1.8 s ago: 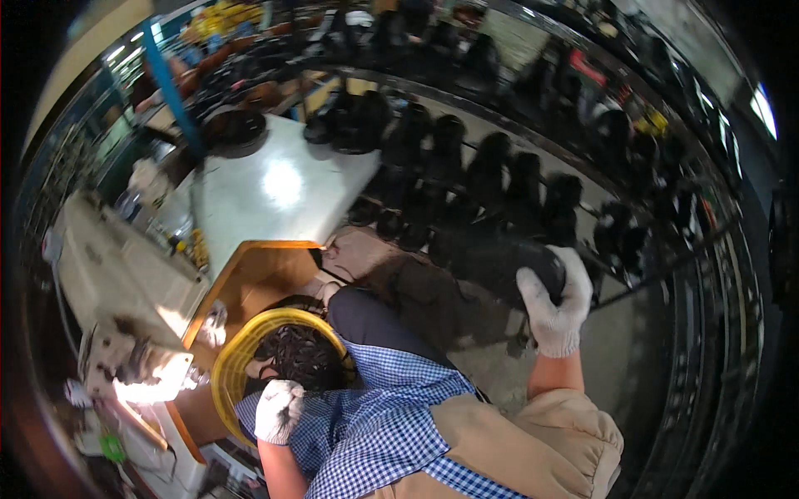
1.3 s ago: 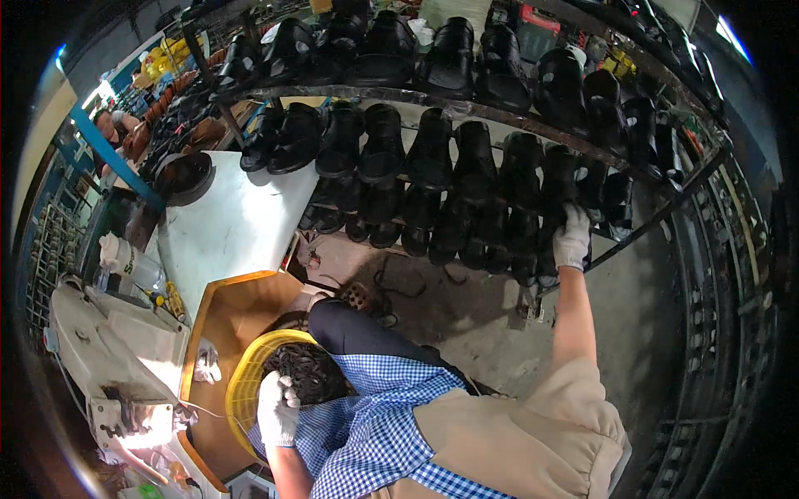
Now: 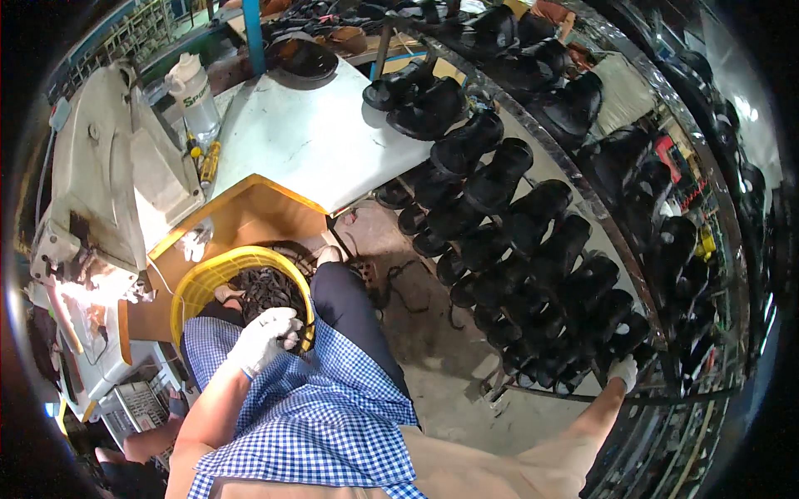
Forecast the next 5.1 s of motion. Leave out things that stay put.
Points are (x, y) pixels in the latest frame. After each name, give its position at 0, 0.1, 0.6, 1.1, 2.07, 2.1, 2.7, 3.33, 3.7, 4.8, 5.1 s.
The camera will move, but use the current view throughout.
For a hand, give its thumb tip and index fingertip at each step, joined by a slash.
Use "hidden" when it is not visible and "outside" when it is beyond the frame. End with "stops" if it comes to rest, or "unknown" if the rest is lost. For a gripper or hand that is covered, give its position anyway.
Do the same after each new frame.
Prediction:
black sandal: (621, 337) (621, 336) (615, 349) (550, 400) (283, 184) (282, 198) (238, 350) (254, 277) (234, 294) (193, 346) (203, 347)
black sandal: (637, 349) (636, 347) (632, 353) (576, 400) (317, 153) stops
left hand: (284, 321)/(290, 313) (288, 322)/(293, 314) (277, 331)/(281, 324) (275, 337)/(278, 329) (234, 355)/(238, 348) (232, 353)/(236, 346) (183, 350)/(199, 329) (207, 337)/(213, 279) (182, 349)/(189, 282) (146, 352)/(151, 322) (168, 330)/(171, 306)
right hand: (617, 361)/(629, 355) (620, 360)/(632, 353) (621, 366)/(628, 366) (552, 416)/(557, 416) (304, 205)/(304, 183) (305, 216)/(305, 194) (293, 409)/(273, 342) (334, 274)/(320, 244) (310, 304)/(305, 256) (191, 343)/(188, 320) (181, 322)/(181, 285)

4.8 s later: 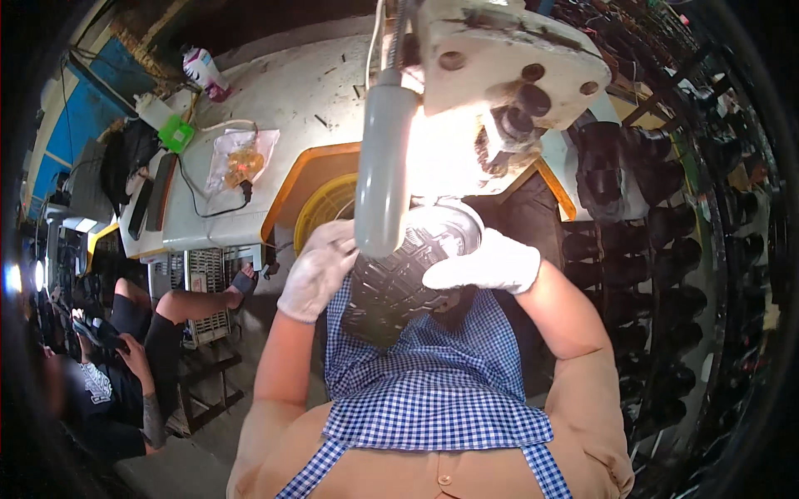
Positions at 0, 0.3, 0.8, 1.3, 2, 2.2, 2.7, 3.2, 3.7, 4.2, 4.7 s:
black sandal: (406, 272) (422, 280) (464, 260) (455, 240) (446, 248) (420, 246) (403, 257) (469, 243) (535, 261) (564, 156) (564, 156)
black sandal: (601, 170) (601, 170) (601, 170) (601, 170) (601, 170) (601, 170) (601, 170) (601, 170) (601, 170) (602, 162) (574, 285)
left hand: (335, 249)/(355, 217) (401, 245)/(405, 218) (425, 246)/(418, 224) (425, 240)/(401, 202) (332, 224)/(340, 199) (307, 214)/(312, 194) (318, 245)/(322, 218) (445, 246)/(430, 210) (417, 266)/(420, 252) (404, 266)/(405, 256) (441, 277)/(463, 249)
right hand: (425, 273)/(414, 241) (435, 248)/(440, 206) (467, 248)/(472, 197) (492, 214)/(523, 163) (469, 270)/(485, 212) (421, 278)/(435, 223) (412, 275)/(413, 224) (489, 246)/(525, 198) (612, 285)/(617, 264) (575, 217)/(596, 190) (629, 311)/(639, 288)

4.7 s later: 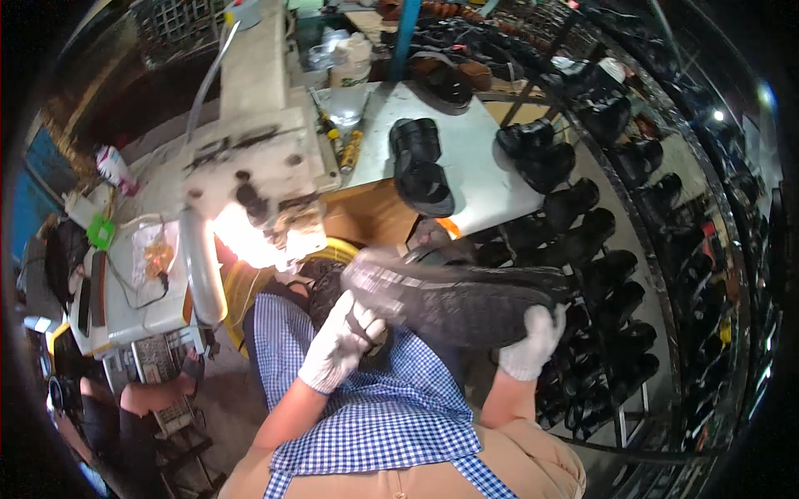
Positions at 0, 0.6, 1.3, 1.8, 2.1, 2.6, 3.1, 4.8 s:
black sandal: (456, 299) (394, 283) (353, 290) (293, 303) (278, 307) (289, 321) (331, 320) (342, 290)
left hand: (333, 325)/(353, 294) (360, 334)/(354, 283) (304, 329)/(292, 271) (222, 335)/(225, 283) (212, 343)/(216, 292) (214, 346)/(228, 317) (299, 299)/(295, 277) (322, 303)/(313, 273)
right hand: (531, 303)/(540, 278) (463, 294)/(445, 258) (422, 301)/(412, 249) (317, 338)/(307, 286) (299, 348)/(284, 297) (317, 347)/(297, 306) (338, 304)/(353, 257) (348, 288)/(334, 251)

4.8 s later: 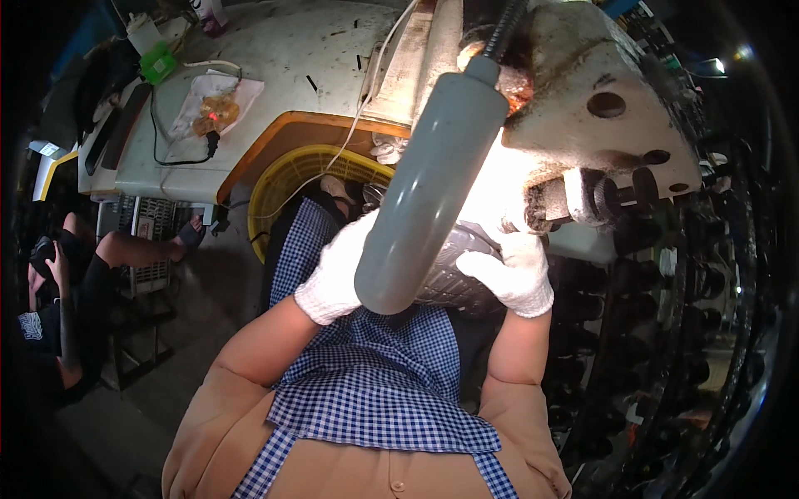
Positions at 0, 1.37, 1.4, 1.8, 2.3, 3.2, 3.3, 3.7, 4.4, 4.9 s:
black sandal: (557, 210) (557, 210) (557, 210) (557, 210) (557, 210) (557, 210) (557, 210) (581, 212) (568, 478) (570, 473)
black sandal: (452, 264) (388, 250) (384, 251) (374, 264) (448, 261) (602, 229) (596, 216) (586, 216) (565, 497) (568, 492)
left hand: (412, 262)/(410, 220) (251, 215)/(283, 197) (244, 213)/(278, 196) (313, 233)/(328, 195) (417, 258)/(403, 205) (379, 311)/(384, 294) (375, 309)/(382, 291) (366, 280)/(376, 267) (435, 281)/(441, 280) (415, 282)/(419, 278)
right hand: (455, 264)/(459, 215) (394, 287)/(433, 222) (383, 286)/(423, 219) (378, 285)/(385, 219) (494, 279)/(520, 238) (575, 272)/(566, 273) (571, 238)/(571, 245) (544, 226)/(550, 231) (539, 490)/(540, 495) (517, 476)/(519, 482)

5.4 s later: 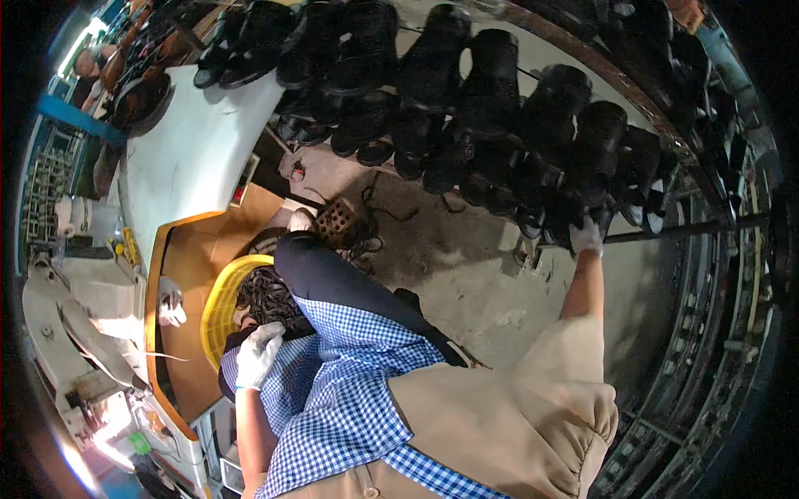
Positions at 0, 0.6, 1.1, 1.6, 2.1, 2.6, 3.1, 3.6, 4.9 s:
black sandal: (566, 218) (301, 208) (199, 263) (226, 366) (206, 313) (207, 320) (207, 352) (197, 395) (188, 366)
black sandal: (595, 217) (280, 192) (107, 263) stops
left hand: (277, 340)/(278, 332) (282, 357)/(282, 346) (217, 381)/(211, 347) (206, 391)/(207, 364) (211, 385)/(202, 337) (209, 393)/(193, 338) (184, 389)/(186, 361) (214, 458)/(199, 412) (173, 389)/(156, 378)
right hand: (572, 228)/(586, 217) (344, 235)/(336, 213) (218, 266)/(207, 253) (284, 388)/(246, 334) (237, 274)/(222, 250) (239, 271)/(225, 243) (216, 333)/(202, 285) (200, 402)/(171, 370) (173, 384)/(155, 367)

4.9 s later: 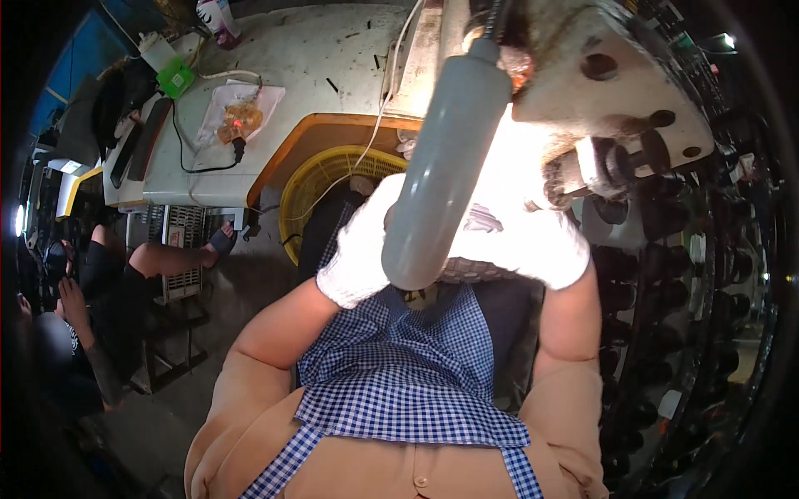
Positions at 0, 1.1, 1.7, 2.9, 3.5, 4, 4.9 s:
black sandal: (464, 247) (397, 239) (480, 240) (571, 155) stops
left hand: (436, 233)/(423, 184) (266, 203)/(285, 179) (455, 255)/(441, 207) (405, 262)/(408, 243) (253, 187)/(243, 173) (287, 199)/(275, 176) (353, 236)/(352, 215)
right hand: (460, 244)/(463, 200) (393, 282)/(395, 230) (494, 257)/(533, 198) (612, 244)/(619, 237) (514, 203)/(524, 199) (534, 207)/(540, 205) (589, 232)/(606, 207)

